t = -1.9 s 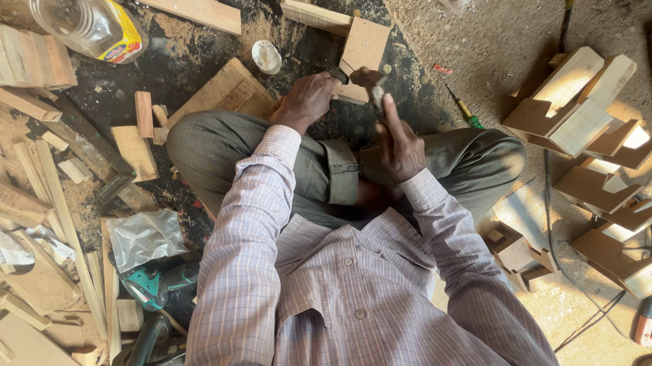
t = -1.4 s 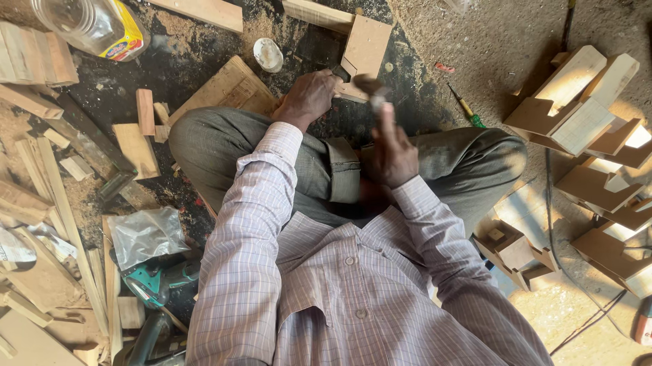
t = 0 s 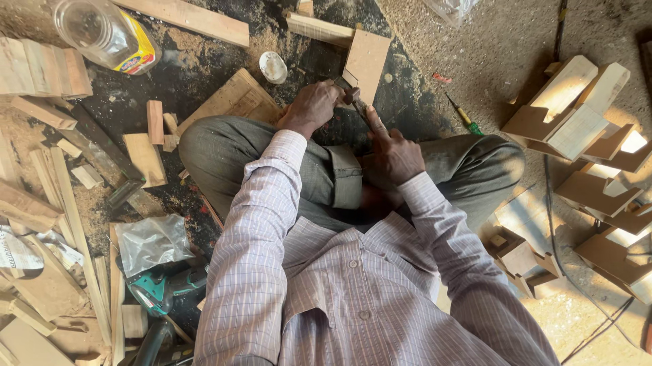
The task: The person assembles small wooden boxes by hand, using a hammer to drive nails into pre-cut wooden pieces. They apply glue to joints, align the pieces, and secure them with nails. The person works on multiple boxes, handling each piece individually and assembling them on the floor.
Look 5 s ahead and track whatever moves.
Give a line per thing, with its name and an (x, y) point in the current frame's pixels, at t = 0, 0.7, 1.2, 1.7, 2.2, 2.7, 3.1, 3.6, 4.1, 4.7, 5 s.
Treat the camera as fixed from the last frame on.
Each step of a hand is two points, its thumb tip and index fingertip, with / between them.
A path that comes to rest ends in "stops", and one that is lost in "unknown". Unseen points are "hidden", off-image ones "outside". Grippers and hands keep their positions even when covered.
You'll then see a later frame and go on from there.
hammer with wooden handle: (362, 107) (368, 102) (371, 103) (415, 99) (416, 58) (416, 62) (415, 68) (415, 71) (420, 91) (421, 95) (406, 94)
small notched wooden box with long back piece: (357, 59) (356, 63) (357, 61) (347, 74) (347, 84) (351, 80) (352, 79) (351, 79) (359, 84) (363, 85) (342, 80)
left hand: (335, 98)/(339, 97) (338, 96)/(337, 94) (334, 93)/(344, 87) (350, 84)/(351, 75) (367, 71)/(367, 67) (371, 98)/(347, 86) (372, 107)/(345, 82) (370, 108)/(348, 82) (375, 124)/(353, 74) (374, 125)/(361, 73) (347, 114)/(365, 71)
right hand: (375, 144)/(376, 116) (376, 135)/(383, 107) (378, 135)/(384, 104) (390, 122)/(413, 106) (391, 80)/(407, 72) (396, 81)/(406, 76) (396, 81)/(401, 81) (395, 80)/(400, 84) (405, 99)/(404, 105) (404, 105)/(405, 105) (385, 105)/(397, 111)

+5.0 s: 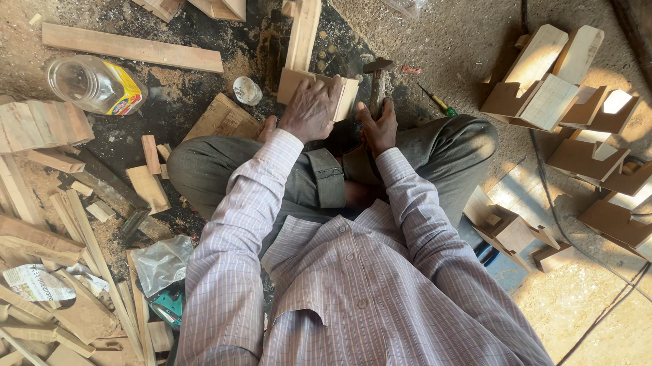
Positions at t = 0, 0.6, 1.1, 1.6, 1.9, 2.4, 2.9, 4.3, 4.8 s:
hammer with wooden handle: (378, 89) (365, 74) (366, 74) (364, 73) (363, 73) (371, 66) (374, 60) (365, 73) (364, 77)
small notched wooden box with long back piece: (314, 86) (309, 82) (309, 83) (308, 83) (307, 83) (323, 73) (326, 65) (308, 80) (308, 84)
clear plastic bag of nails: (164, 262) (164, 262) (164, 262) (164, 262) (164, 262) (164, 262) (148, 266) (167, 259) (167, 259)
left hand: (325, 118)/(334, 75) (330, 122)/(339, 79) (331, 117)/(330, 85) (331, 121)/(328, 87) (331, 123)/(333, 83) (152, 150)/(135, 145) (199, 237)/(185, 234) (325, 99)/(329, 92) (326, 104)/(324, 94)
right hand: (359, 104)/(373, 107) (344, 91)/(369, 79) (338, 95)/(365, 81) (336, 93)/(360, 83) (337, 94)/(366, 79) (349, 84)/(372, 74) (354, 76)/(379, 64) (342, 94)/(362, 88) (340, 97)/(366, 86)

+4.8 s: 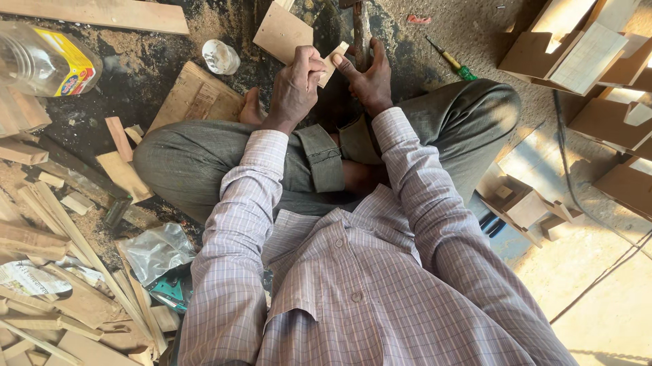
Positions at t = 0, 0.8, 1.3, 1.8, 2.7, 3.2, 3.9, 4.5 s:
hammer with wooden handle: (362, 30) (361, 31) (360, 79) (358, 82) (358, 77) (353, 80) (377, 72) (368, 36)
left hand: (318, 68)/(314, 56) (324, 70)/(317, 60) (327, 74)/(318, 62) (328, 71)/(318, 61) (328, 72)/(319, 60) (327, 73)/(317, 60) (327, 88)/(320, 47) (325, 86)/(317, 45)
right hand: (334, 58)/(365, 41) (334, 59)/(358, 47) (366, 112)/(376, 76) (368, 111)/(372, 80) (367, 109)/(375, 76) (364, 112)/(365, 78) (378, 102)/(396, 68) (344, 66)/(385, 28)

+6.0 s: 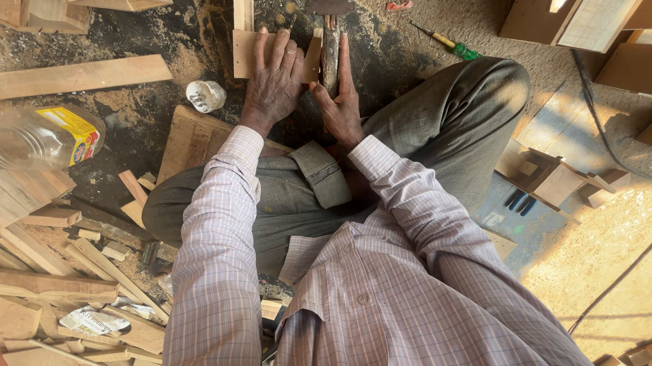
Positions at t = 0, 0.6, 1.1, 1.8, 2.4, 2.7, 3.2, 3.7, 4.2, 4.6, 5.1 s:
hammer with wooden handle: (330, 46) (349, 67) (342, 77) (343, 70) (388, 71) (383, 65) (337, 73) (356, 68) (378, 62) (399, 49) (406, 37)
clear plastic bag of nails: (164, 282) (164, 282) (164, 282) (164, 282) (164, 282) (164, 282) (164, 282) (164, 282) (164, 282) (164, 282) (187, 283)
left hand: (300, 73)/(294, 50) (308, 70)/(298, 47) (308, 64)/(299, 42) (308, 60)/(303, 39) (308, 62)/(304, 39) (309, 59)/(302, 36) (308, 61)/(303, 44) (308, 59)/(303, 40) (323, 71)/(301, 35) (315, 88)/(289, 49) (199, 238)/(192, 242)
right hand: (313, 83)/(346, 40) (343, 102)/(368, 54) (359, 112)/(355, 75) (362, 104)/(357, 66) (376, 99)/(404, 63) (375, 96)/(400, 60) (362, 111)/(356, 77) (366, 95)/(367, 61) (377, 96)/(395, 56) (391, 85)/(424, 41) (395, 68)/(408, 44)

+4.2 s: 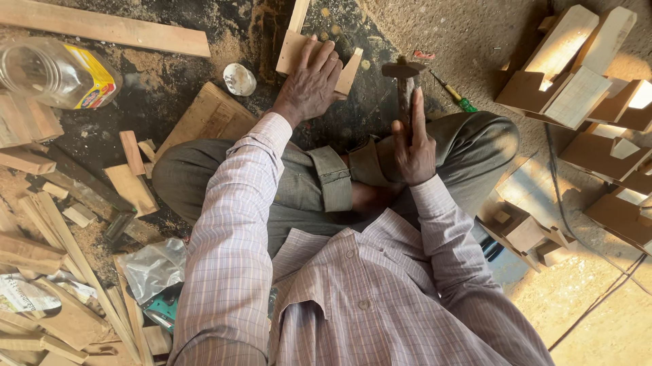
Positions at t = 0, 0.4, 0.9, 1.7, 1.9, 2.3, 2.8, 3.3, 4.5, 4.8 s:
hammer with wooden handle: (405, 94) (422, 90) (429, 82) (426, 85) (430, 91) (419, 95) (420, 93) (422, 94) (423, 89) (410, 86)
clear plastic bag of nails: (156, 267) (156, 267) (145, 271) (156, 260) (155, 264) (145, 251) (170, 234) (157, 234) stops
left hand: (345, 93)/(335, 58) (337, 105)/(325, 65) (174, 224)/(164, 227) (177, 222)/(172, 223) (176, 208)/(156, 218) (174, 218)/(170, 214) (125, 208)/(126, 201) (330, 64)/(333, 58) (344, 66)/(338, 54) (348, 69)/(341, 57)
right hand: (396, 123)/(422, 92) (408, 118)/(443, 89) (414, 104)/(427, 89) (412, 109)/(426, 89) (415, 113)/(423, 101) (405, 122)/(427, 96) (407, 118)/(425, 94) (408, 118)/(426, 94) (416, 112)/(438, 88) (404, 113)/(430, 83)

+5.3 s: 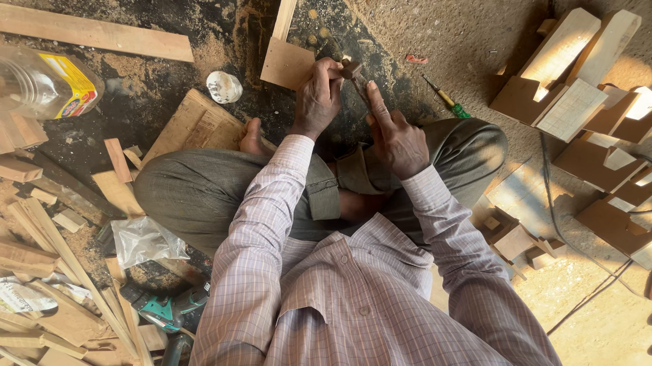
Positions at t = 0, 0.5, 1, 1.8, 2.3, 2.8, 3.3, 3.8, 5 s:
hammer with wooden handle: (362, 89) (373, 89) (362, 91) (383, 84) (386, 90) (377, 91) (360, 86) (395, 88) (371, 76)
left hand: (340, 75)/(334, 65) (341, 73)/(333, 64) (340, 75)/(332, 63) (341, 75)/(329, 59) (344, 73)/(334, 58) (343, 85)/(322, 69) (345, 87)/(325, 70) (342, 85)/(325, 75) (338, 85)/(325, 75)
right hand: (371, 121)/(377, 87) (374, 121)/(387, 89) (370, 120)/(378, 86) (380, 117)/(398, 84) (383, 120)/(403, 88) (377, 121)/(395, 87) (371, 118)/(379, 84) (385, 115)/(407, 86) (376, 111)/(387, 77)

